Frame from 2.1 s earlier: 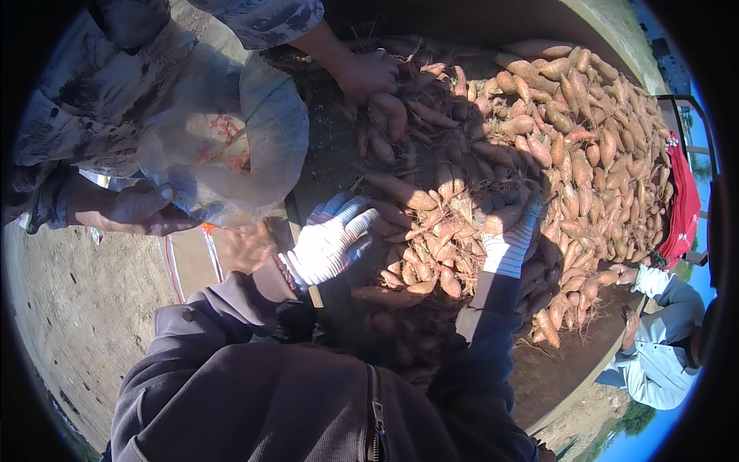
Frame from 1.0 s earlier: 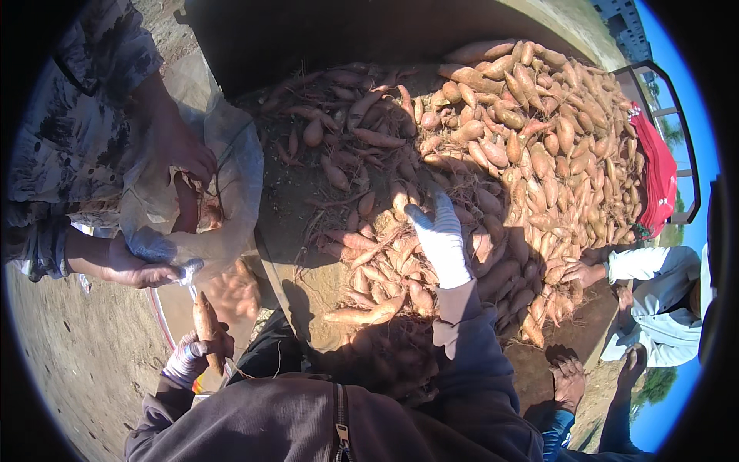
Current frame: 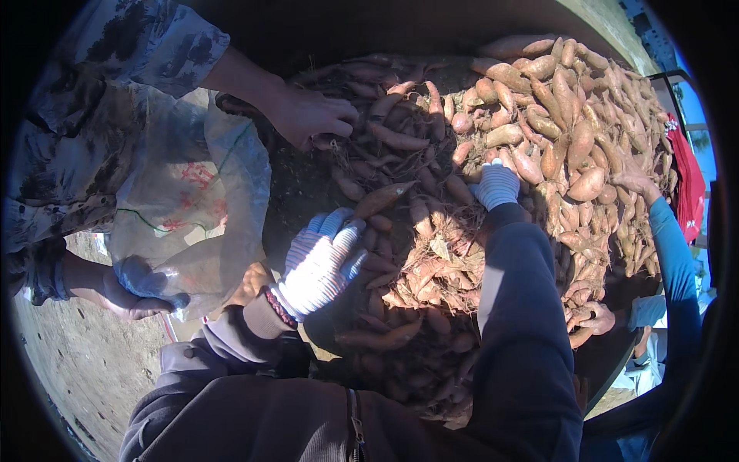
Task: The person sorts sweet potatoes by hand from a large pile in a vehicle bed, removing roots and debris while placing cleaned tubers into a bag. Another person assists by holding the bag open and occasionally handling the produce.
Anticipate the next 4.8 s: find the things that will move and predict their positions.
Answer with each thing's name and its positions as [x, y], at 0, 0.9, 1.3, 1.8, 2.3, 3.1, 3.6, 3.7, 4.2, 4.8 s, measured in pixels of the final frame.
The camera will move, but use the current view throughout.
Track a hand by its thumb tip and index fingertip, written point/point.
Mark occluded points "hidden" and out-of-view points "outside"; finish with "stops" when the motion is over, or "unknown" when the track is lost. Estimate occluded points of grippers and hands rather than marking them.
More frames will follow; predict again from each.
slender pointed sweet potato: [382, 199] [336, 294] [338, 277] [251, 367] hidden hidden hidden hidden hidden hidden
long orange sweet potato: hidden [376, 283] [366, 270] [253, 390] hidden hidden hidden hidden hidden hidden
thick oblong sweet potato: [503, 136] [510, 139] [510, 173] [253, 356] hidden hidden hidden hidden hidden hidden
small oval pink sweet potato: hidden hidden hidden hidden hidden [497, 175] [428, 215] [430, 221] [501, 237] [433, 281]
plump pink sweet potato: hidden hidden hidden hidden hidden hidden [541, 185] [541, 185] [517, 221] [469, 284]
left hand: [363, 251]/[368, 220] [329, 251]/[378, 244] [319, 230]/[361, 233] [240, 345]/[271, 334] [278, 326]/[270, 317] [365, 150]/[371, 137] [422, 181]/[430, 189] [433, 189]/[437, 191] [493, 246]/[513, 218] [451, 310]/[457, 255]
right hand: [470, 190]/[485, 168] [511, 145]/[530, 129] [511, 189]/[532, 172] [327, 351]/[330, 301] [496, 193]/[512, 176] [485, 179]/[509, 175] [522, 187]/[550, 194] [525, 185]/[552, 191] [523, 235]/[536, 215] [483, 280]/[488, 263]

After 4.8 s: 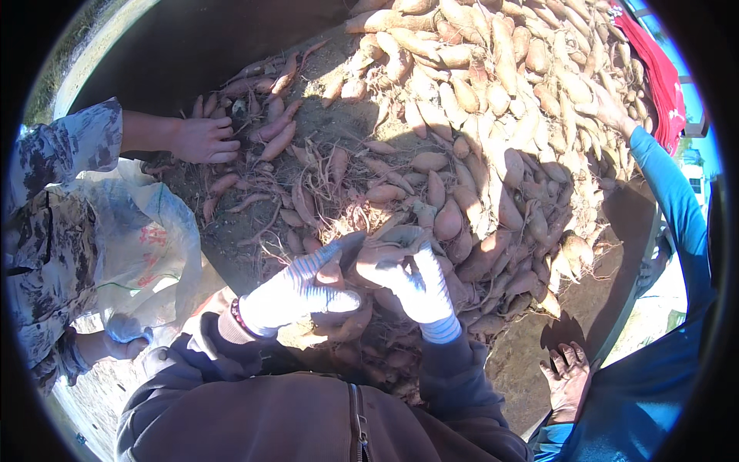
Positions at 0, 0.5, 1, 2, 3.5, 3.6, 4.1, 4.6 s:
small oval pink sweet potato: [330, 273] [322, 341] [264, 306] [245, 419] hidden hidden hidden hidden
plump pink sweet potato: [380, 263] [351, 300] [266, 256] [231, 387] hidden hidden hidden hidden
left hand: [353, 299]/[357, 236] [333, 301]/[348, 309] [248, 265]/[280, 259] [224, 393]/[248, 385] [252, 201]/[242, 181] [281, 209]/[267, 183] [325, 248]/[346, 217] [270, 190]/[262, 158]
right hand: [394, 255]/[400, 234] [412, 188]/[420, 175] [441, 154]/[460, 137] [262, 404]/[269, 403] [271, 175]/[291, 139] [356, 193]/[379, 168] [323, 255]/[343, 230] [434, 228]/[451, 204]

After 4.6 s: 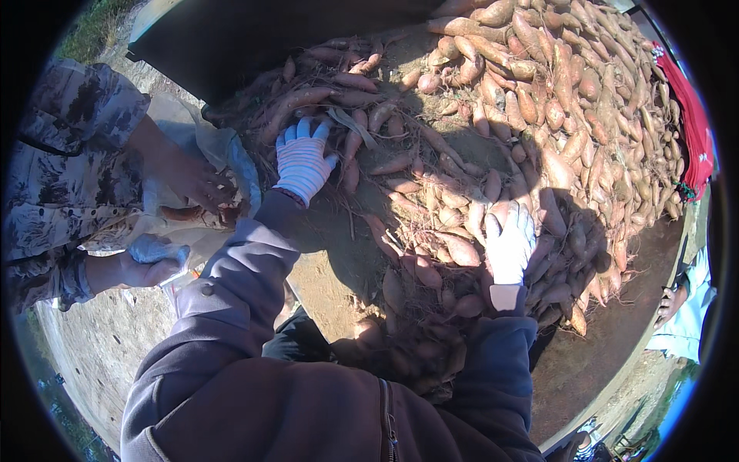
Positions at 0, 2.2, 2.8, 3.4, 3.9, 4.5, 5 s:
short oval sweet potato: hidden hidden hidden [348, 196] [346, 174] [342, 176] [384, 219]
tapered tan sweet potato: hidden hidden hidden hidden hidden [448, 194] [406, 235]
left hand: [336, 156]/[336, 123] [179, 336]/[206, 330] [250, 317]/[248, 313] [349, 268]/[355, 241] [318, 193]/[326, 166] [342, 192]/[341, 167] [368, 213]/[406, 211]
right hand: [488, 223]/[507, 203] [394, 299]/[404, 270] [457, 205]/[487, 189] [392, 169]/[419, 140] [432, 235]/[445, 216] [449, 201]/[452, 181] [394, 241]/[417, 220]

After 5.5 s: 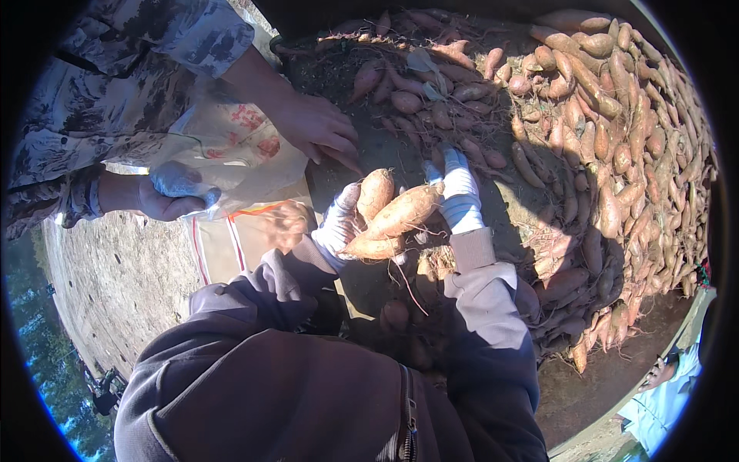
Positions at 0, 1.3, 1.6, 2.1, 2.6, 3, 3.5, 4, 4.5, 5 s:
small pink sweet potato: hidden hidden hidden [517, 175] [425, 160] [427, 151] [379, 215] [208, 283] hidden hidden
oval orange sweet potato: hidden hidden hidden hidden [556, 139] [448, 175] [396, 239] [219, 294] hidden hidden
long pale sweet potato: hidden hidden hidden hidden hidden hidden hidden [432, 203] [428, 208] [430, 264]
left hand: [336, 181]/[385, 182] [411, 313]/[407, 276] [420, 321]/[433, 297] [509, 187]/[507, 162] [428, 178]/[434, 144] [418, 123]/[447, 141] [369, 185]/[394, 197] [206, 267]/[226, 274] [240, 268]/[229, 253] [427, 304]/[439, 282]
right hand: [420, 166]/[436, 150] [416, 283]/[420, 277] [528, 226]/[518, 235] [529, 201]/[552, 200] [545, 146]/[564, 141] [447, 195]/[475, 165] [446, 222]/[468, 196] [540, 247]/[550, 227] [438, 230]/[439, 201] [445, 290]/[452, 274]

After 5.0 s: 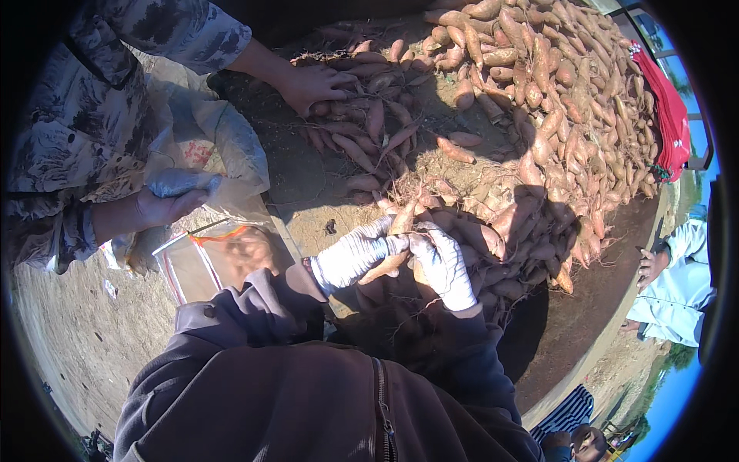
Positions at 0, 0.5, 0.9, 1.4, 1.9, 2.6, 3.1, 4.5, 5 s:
long pale sweet potato: [396, 234] [369, 276] [329, 309] [209, 316] hidden hidden hidden hidden hidden
large pointed pink sweet potato: hidden [482, 238] [482, 238] [473, 219] [406, 137] [406, 131] [405, 127] hidden hidden
narrow tan sweet potato: hidden hidden hidden hidden hidden hidden [419, 229] [191, 308] hidden
left hand: [397, 245]/[404, 230] [379, 285]/[384, 285] [325, 291]/[348, 299] [193, 300]/[205, 306] [304, 269]/[302, 245] [376, 143]/[387, 128] [380, 247]/[399, 236] [185, 300]/[193, 295] [341, 245]/[345, 229]
right hand: [413, 240]/[414, 225] [393, 277]/[402, 268] [390, 262]/[399, 240] [469, 228]/[482, 222] [462, 223]/[473, 204] [412, 135]/[428, 116] [416, 243]/[431, 228] [402, 247]/[421, 235] [365, 257]/[386, 228]

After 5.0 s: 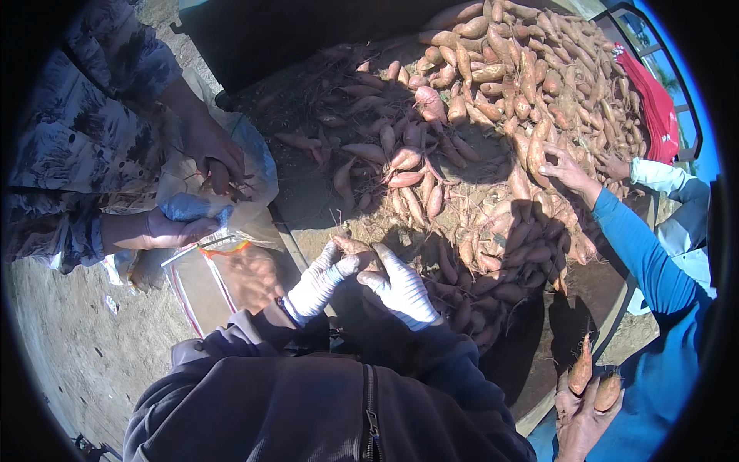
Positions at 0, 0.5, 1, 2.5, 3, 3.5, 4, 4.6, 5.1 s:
reddish oblong sweet potato: [356, 249] [316, 231] [326, 212] hidden hidden [340, 237] [336, 295] [315, 332] [324, 340]
round tan sweet potato: hidden [462, 113] [451, 104] [430, 220] [414, 195] [357, 195] [349, 252] [337, 301] [349, 309]
elongated sweet potato with roots: hidden hidden hidden [449, 172] [449, 172] [453, 185] [383, 306] [344, 346] [349, 350]
long pointed pink sweet potato: hidden hidden hidden [467, 168] [467, 168] [472, 181] [403, 239] [378, 327] [381, 335]
left hand: [349, 257]/[351, 242] [335, 235]/[319, 238] [340, 214]/[332, 216] [426, 235]/[425, 220] [417, 216]/[419, 207] [338, 186]/[357, 189] [321, 236]/[351, 232] [322, 273]/[357, 284] [320, 289]/[344, 293]
right hand: [371, 269]/[390, 241] [439, 133]/[458, 129] [407, 122]/[421, 106] [430, 212]/[432, 201] [533, 208]/[513, 204] [461, 202]/[449, 194] [392, 282]/[396, 274] [433, 260]/[426, 258] [413, 252]/[430, 238]

